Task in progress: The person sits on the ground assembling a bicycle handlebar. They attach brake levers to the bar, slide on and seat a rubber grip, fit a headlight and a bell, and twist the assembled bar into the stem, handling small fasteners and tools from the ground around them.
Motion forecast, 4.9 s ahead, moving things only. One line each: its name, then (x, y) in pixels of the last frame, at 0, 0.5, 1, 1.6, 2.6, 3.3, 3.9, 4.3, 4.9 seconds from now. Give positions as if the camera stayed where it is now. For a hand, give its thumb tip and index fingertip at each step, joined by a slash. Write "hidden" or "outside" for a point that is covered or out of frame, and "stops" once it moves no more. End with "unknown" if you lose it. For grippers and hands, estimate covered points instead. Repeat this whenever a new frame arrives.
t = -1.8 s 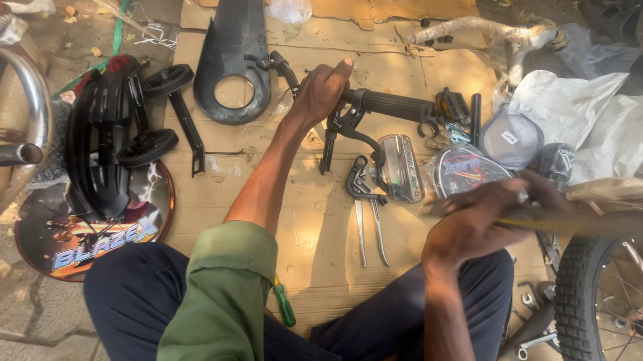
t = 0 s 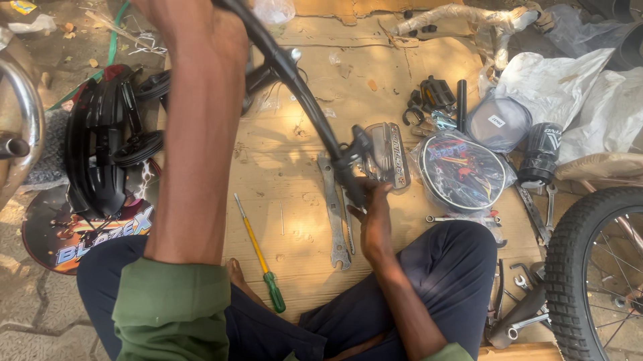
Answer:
black handlebar with brake levers: (296, 85) (293, 111) (293, 88) (283, 94) (283, 91) (288, 93) stops
left hand: outside (152, 85)/(199, 92) (179, 71)/(212, 77) (176, 90)/(197, 84) (182, 83)/(187, 84) (183, 85)/(191, 86) (188, 86)/(197, 84) (186, 81)/(195, 80) (175, 72)/(196, 74)
right hand: (395, 184)/(356, 180) (419, 117)/(419, 122) (412, 62)/(413, 74) (407, 58)/(412, 74) (365, 96)/(361, 59) (371, 100)/(375, 51) (377, 102)/(383, 63) (372, 105)/(377, 67) (370, 109)/(383, 54)

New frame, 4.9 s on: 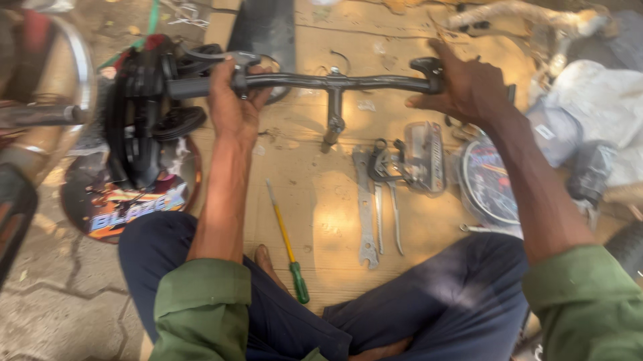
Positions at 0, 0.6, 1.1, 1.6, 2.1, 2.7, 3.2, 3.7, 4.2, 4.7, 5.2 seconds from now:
black handlebar with brake levers: (336, 82) (330, 81) (330, 81) (329, 81) (340, 82) (296, 81) (301, 79) (307, 76) (314, 73) (319, 78) (303, 71)
silver hex key: hidden hidden hidden hidden hidden hidden hidden hidden hidden (443, 197) (317, 97)
left hand: (221, 50)/(240, 53) (216, 56)/(235, 58) (227, 56)/(233, 57) (225, 57)/(231, 58) (152, 59)/(221, 58) (201, 75)/(215, 73) unknown
right hand: (412, 107)/(435, 50) (407, 106)/(442, 82) (409, 102)/(441, 88) (409, 101)/(439, 84) (417, 104)/(445, 93) (362, 147)/(373, 130) (555, 297)/(547, 295) (507, 310)/(510, 306) (525, 279)/(530, 275) (443, 207)/(439, 192) (316, 109)/(319, 96)

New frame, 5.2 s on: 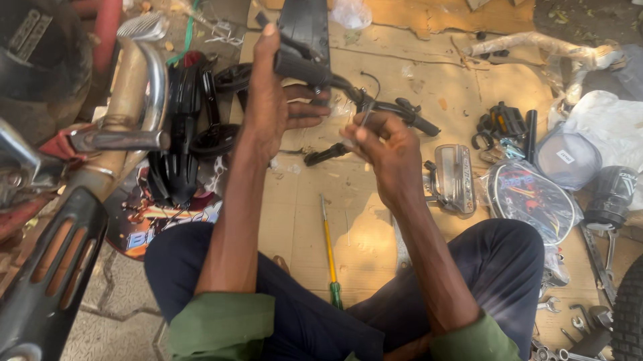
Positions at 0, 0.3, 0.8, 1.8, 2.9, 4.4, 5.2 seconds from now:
black handlebar with brake levers: (357, 96) (345, 87) (335, 84) (361, 101) stops
silver hex key: (362, 120) (346, 100) (347, 87) (315, 119) (335, 110) (338, 106) (318, 107)
left hand: (265, 31)/(317, 68) (267, 32)/(320, 67) (272, 40)/(320, 68) (282, 53)/(314, 68) (276, 41)/(324, 67) (275, 39)/(323, 67) (279, 48)/(323, 80)
right hand: (361, 132)/(363, 120) (345, 102)/(350, 99) (338, 93)/(344, 91) (293, 137)/(298, 134) (358, 95)/(348, 102) (366, 90)/(351, 103) (334, 99)/(311, 105)

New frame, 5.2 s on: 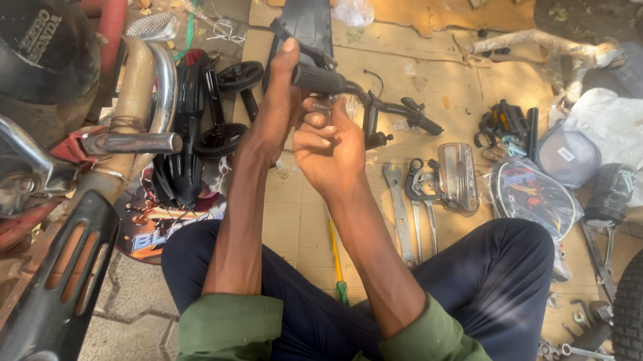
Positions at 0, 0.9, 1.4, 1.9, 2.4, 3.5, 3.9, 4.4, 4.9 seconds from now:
black handlebar with brake levers: (370, 100) (370, 98) (369, 97) (372, 99) (375, 101) (348, 116) (361, 109) (373, 94) (370, 96)
silver hex key: (323, 106) (338, 111) (328, 105) (324, 107) (402, 162) (303, 200) (355, 162) (439, 101) (429, 85)
left hand: (287, 48)/(329, 80) (281, 49)/(329, 72) (279, 47)/(327, 71) (276, 49)/(322, 71) (268, 59)/(305, 70) (280, 177)/(297, 184) (410, 49)/(393, 43) (420, 43)/(410, 53) (417, 44)/(407, 51)
right hand: (339, 98)/(317, 105) (366, 97)/(336, 112) (326, 108)/(344, 119) (323, 113)/(317, 116) (424, 143)/(421, 142) (462, 43)/(450, 57) (457, 41)/(443, 55) (441, 91)/(446, 82) (428, 89)/(431, 89)

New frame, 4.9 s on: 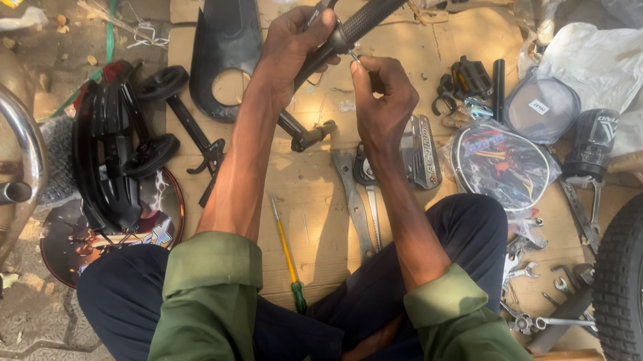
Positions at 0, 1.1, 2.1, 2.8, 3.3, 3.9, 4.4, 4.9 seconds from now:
silver hex key: (357, 60) (360, 64) (350, 84) (367, 71) (355, 77) (386, 65) (372, 72) (349, 77)
left hand: (329, 16)/(332, 24) (338, 23)/(338, 33) (341, 25)/(341, 39) (338, 24)/(340, 37) (339, 26)/(341, 39) (340, 28)/(341, 42) (335, 23)/(337, 37) (336, 29)/(339, 39)
right hand: (356, 65)/(360, 64) (357, 69)/(363, 67) (345, 85)/(371, 81) (375, 67)/(385, 76) (370, 68)/(335, 86) (388, 53)/(375, 75) (363, 73)/(380, 81) (365, 68)/(332, 77)

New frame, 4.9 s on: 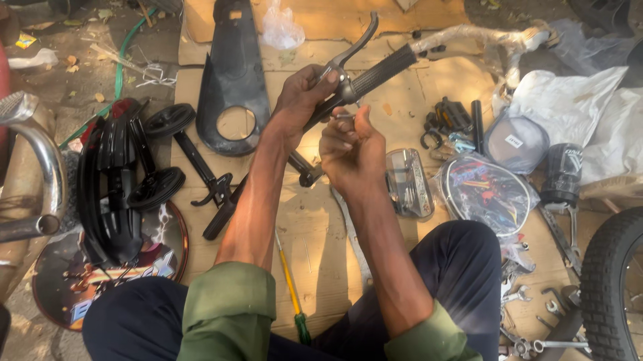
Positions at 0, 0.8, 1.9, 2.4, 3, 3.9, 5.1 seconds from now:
black handlebar with brake levers: (304, 128) (292, 148) (290, 146) (280, 146) (292, 143) (175, 97) (166, 122)
silver hex key: (349, 115) (370, 114) (358, 106) (349, 124) (370, 212) (381, 213) (344, 249)
left hand: (335, 74)/(337, 82) (329, 72)/(331, 94) (327, 72)/(329, 93) (327, 58)/(330, 82) (318, 133)/(302, 136) (174, 91)/(189, 70) (168, 128)/(167, 112)
right hand: (362, 107)/(333, 116) (399, 99)/(373, 113) (369, 98)/(352, 102) (363, 116)/(356, 116) (373, 208)/(368, 210) (392, 201)/(385, 206) (399, 194)/(426, 175)

